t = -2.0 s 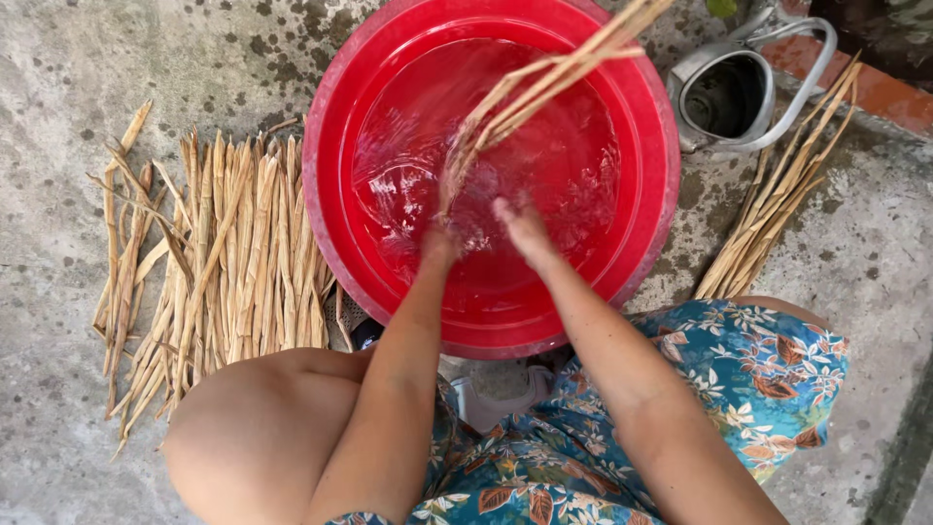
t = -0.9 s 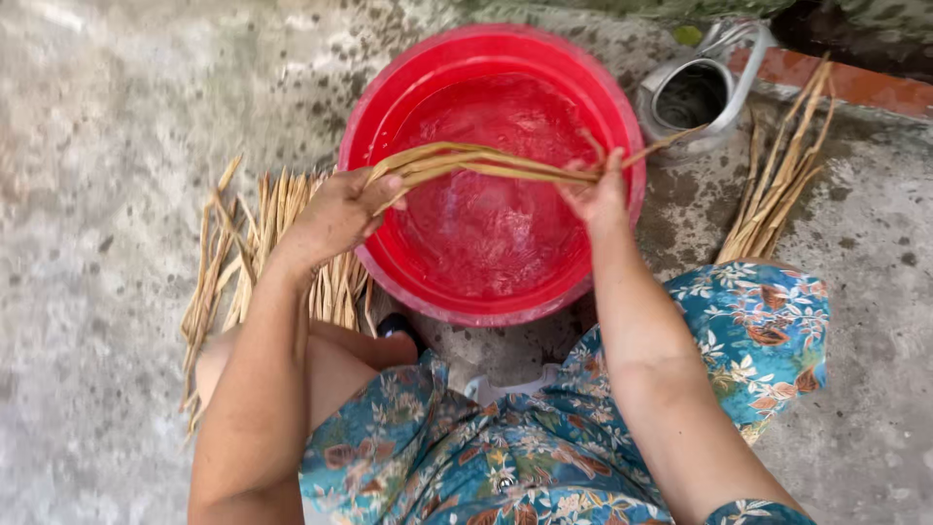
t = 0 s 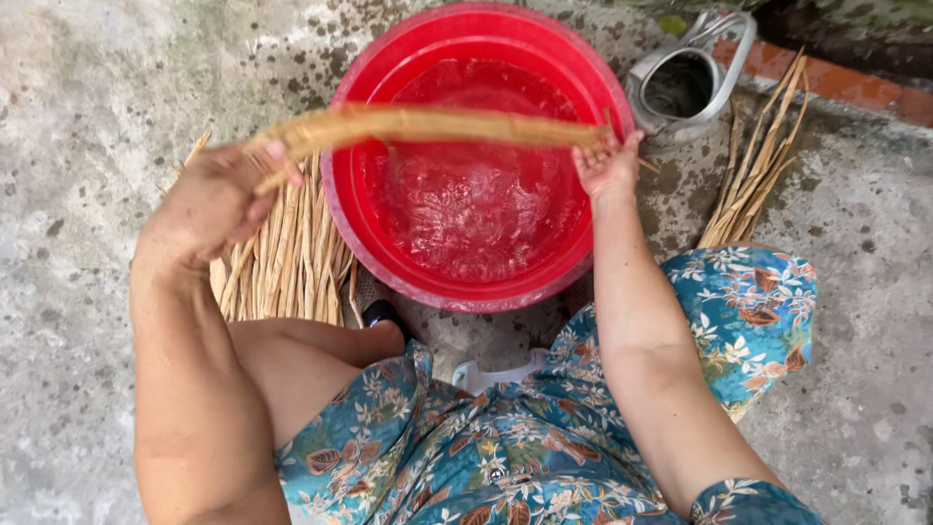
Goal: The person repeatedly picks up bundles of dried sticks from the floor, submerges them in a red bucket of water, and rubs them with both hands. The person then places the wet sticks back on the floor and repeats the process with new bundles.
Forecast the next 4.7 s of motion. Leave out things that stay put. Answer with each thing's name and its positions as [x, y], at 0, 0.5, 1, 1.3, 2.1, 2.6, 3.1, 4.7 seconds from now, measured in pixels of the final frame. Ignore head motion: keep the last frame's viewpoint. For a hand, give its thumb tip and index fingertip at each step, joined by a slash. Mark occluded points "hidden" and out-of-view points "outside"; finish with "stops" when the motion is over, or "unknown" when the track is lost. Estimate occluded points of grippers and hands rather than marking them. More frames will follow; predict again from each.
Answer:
thin bundle of dried sticks: [445, 125] [508, 152] [452, 113] [469, 126] [487, 188] [492, 156] outside hidden
left hand: [280, 147]/[295, 187] [495, 236]/[472, 259] [387, 180]/[384, 188] [397, 203]/[389, 200] [497, 241]/[500, 251] [469, 125]/[480, 123] unknown
right hand: [647, 128]/[605, 132] [503, 148]/[496, 152] [537, 135]/[510, 151] [504, 200]/[509, 196] [505, 248]/[503, 249] [579, 208]/[575, 211] outside [695, 113]/[675, 76]

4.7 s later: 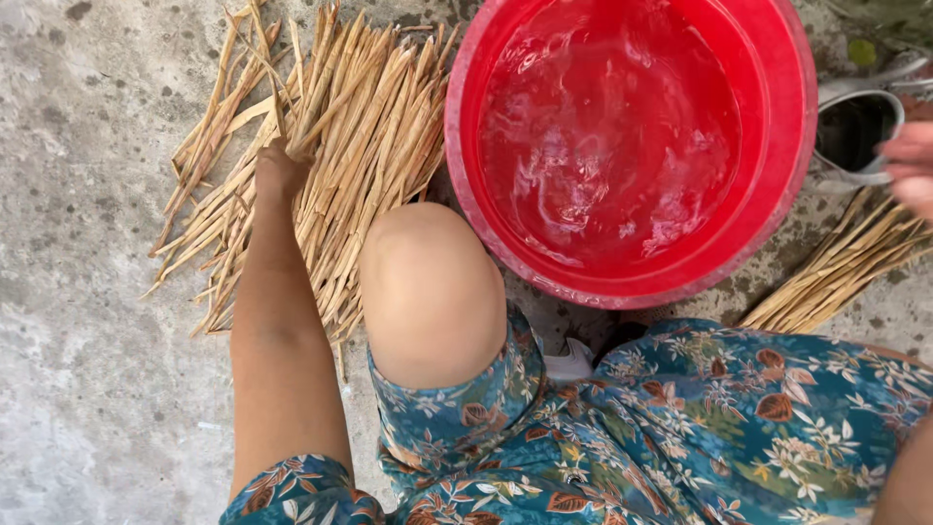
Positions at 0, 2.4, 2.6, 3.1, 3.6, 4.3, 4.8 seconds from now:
thick bundle of dried sticks: [296, 124] [616, 69] [590, 64] [547, 151] [609, 68] [581, 53] [571, 19]
left hand: [315, 153]/[278, 131] [538, 28]/outside [517, 30]/outside [523, 83]/[526, 41] [666, 103]/[629, 115] outside outside
right hand: [860, 183]/[859, 137] [684, 149]/[736, 110] [602, 138]/[665, 94] [571, 207]/[569, 212] [625, 142]/[625, 152] [627, 185]/[626, 174] [649, 162]/[639, 164]

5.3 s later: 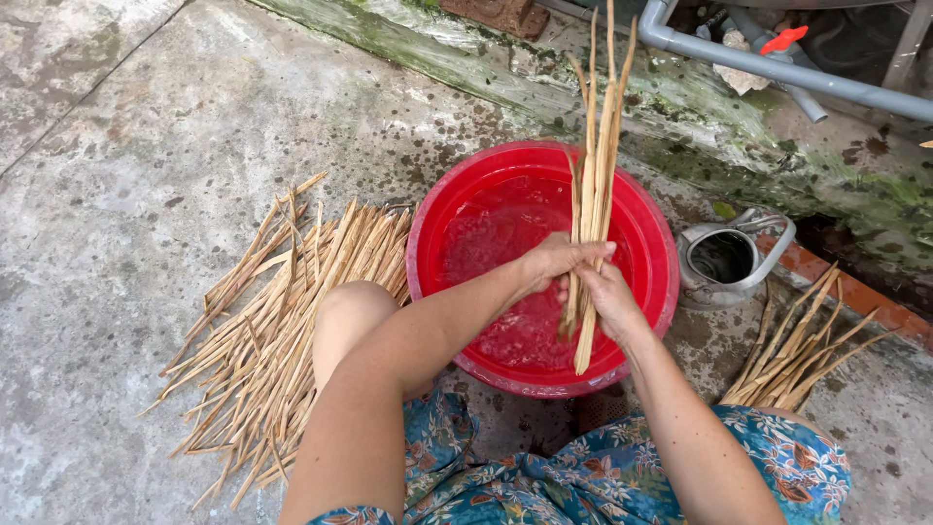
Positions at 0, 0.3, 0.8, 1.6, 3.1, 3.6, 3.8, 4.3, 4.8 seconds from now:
thick bundle of dried sticks: [593, 211] [549, 146] [610, 173] [691, 261] [651, 267] [583, 229] [611, 256] [610, 276] [615, 246]
left hand: [610, 240]/[600, 259] [586, 189]/[586, 179] [606, 244]/[604, 255] [615, 316]/[616, 277] [610, 295]/[605, 301] [576, 257]/[580, 258] [599, 266]/[601, 283] [568, 294]/[575, 291] [593, 259]/[591, 281]
right hand: [582, 259]/[569, 266] [612, 256]/[574, 257] [622, 231]/[599, 223] [752, 197]/[729, 198] [720, 230]/[710, 221] [712, 221]/[679, 215] [625, 222]/[612, 219] [809, 224]/[779, 215] [619, 227]/[601, 220]

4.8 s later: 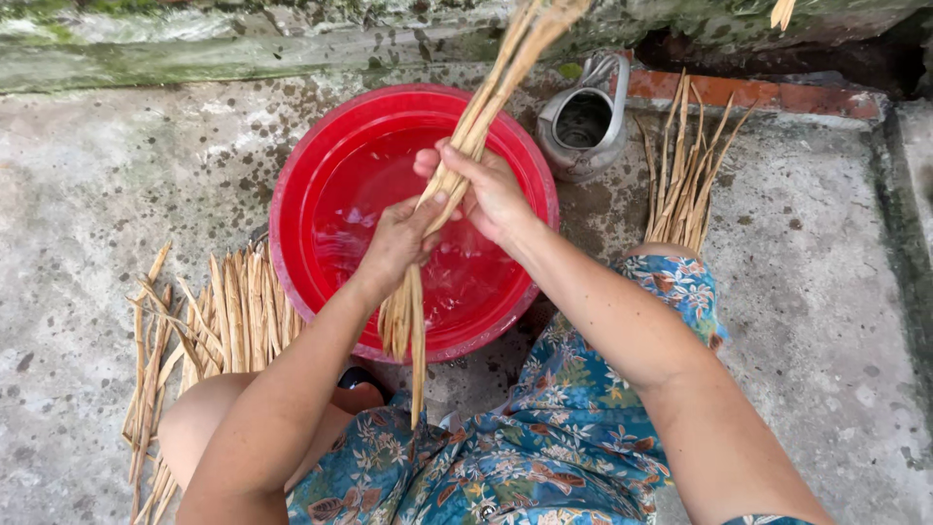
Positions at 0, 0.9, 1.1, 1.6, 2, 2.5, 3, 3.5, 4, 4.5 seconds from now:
thick bundle of dried sticks: [455, 168] [401, 162] [456, 182] [459, 189] [467, 190] [400, 175] [428, 172] [420, 176] [406, 174] [395, 163]
left hand: [438, 193]/[452, 213] [394, 178]/[408, 189] [441, 192]/[454, 213] [439, 210]/[450, 206] [472, 210]/[478, 225] [389, 141]/[391, 120] [437, 169]/[448, 167] [421, 156]/[425, 152] [407, 155]/[407, 138] [397, 154]/[396, 129]
right hand: [447, 149]/[433, 148] [519, 106]/[486, 118] [457, 148]/[447, 144] [621, 62]/[565, 73] [486, 137]/[478, 136] [430, 213]/[428, 170] [434, 197]/[437, 209] [441, 193]/[433, 211] [435, 225]/[427, 212] [454, 219]/[436, 199]

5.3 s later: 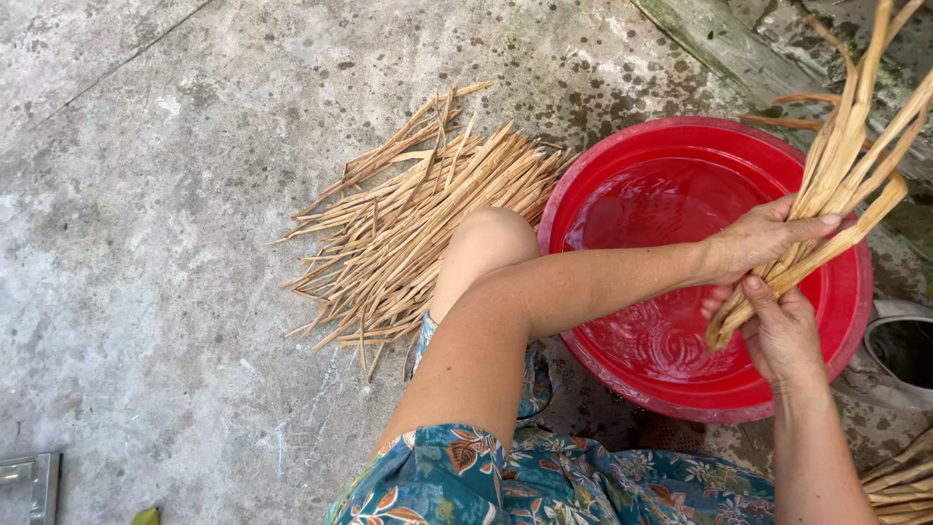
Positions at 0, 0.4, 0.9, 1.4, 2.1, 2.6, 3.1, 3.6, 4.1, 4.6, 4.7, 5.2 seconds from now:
thick bundle of dried sticks: [828, 190] [807, 229] [845, 282] [849, 285] [826, 259] [871, 359] [834, 277] [847, 332] [837, 341] [821, 319] [800, 256] [767, 354]
left hand: [845, 213]/[852, 208] [829, 263]/[829, 262] [831, 308]/[813, 325] [816, 308]/[795, 319] [794, 297]/[793, 296] [809, 388]/[769, 388] [802, 309]/[774, 319] [778, 345]/[776, 343] [798, 367]/[764, 390] [713, 331]/[749, 318] [726, 293]/[741, 297] [714, 405]/[676, 414]
right hand: [753, 276]/[739, 271] [784, 268]/[749, 286] [844, 284]/[820, 265] [821, 278]/[831, 269] outside/[877, 283] outside [866, 278]/[848, 265] outside/[932, 293] [875, 289]/[858, 280] outside outside/[880, 294] [847, 323]/[819, 318]

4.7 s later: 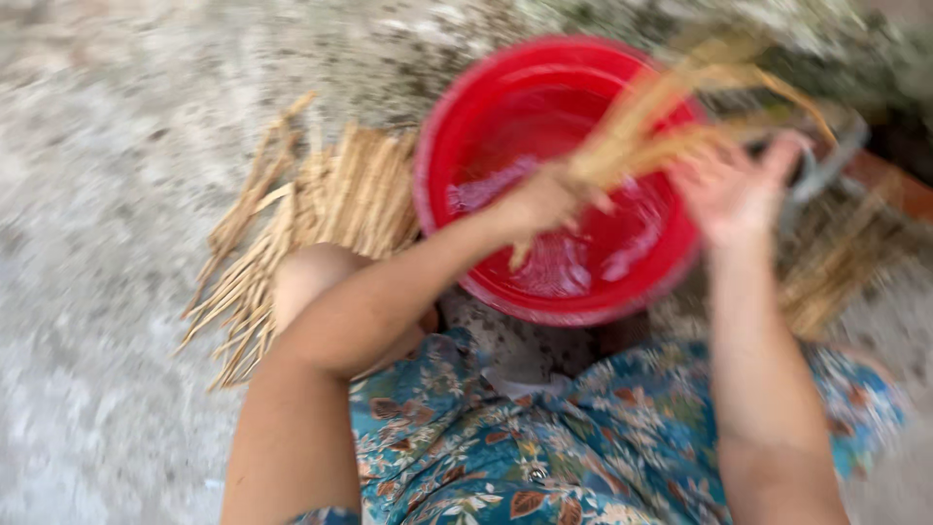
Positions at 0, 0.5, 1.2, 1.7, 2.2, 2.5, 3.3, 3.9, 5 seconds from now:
thick bundle of dried sticks: [634, 131] [657, 227] [628, 236] [577, 181] [577, 204] [566, 189] [554, 181] [547, 191] [529, 183]
left hand: [592, 193]/[607, 190] [630, 295]/[606, 317] [594, 310]/[582, 315] [499, 231]/[482, 223] [524, 254]/[514, 254] [554, 259]/[548, 254] [536, 207]/[561, 215] [544, 208]/[554, 223] [514, 181]/[545, 184]
right hand: [797, 140]/[716, 132] [707, 167]/[686, 174] [625, 191]/[617, 193] [591, 228]/[629, 219] [581, 251]/[585, 254] [557, 225]/[568, 222] [556, 217]/[571, 217] [562, 215]/[574, 219] [521, 208]/[543, 188]

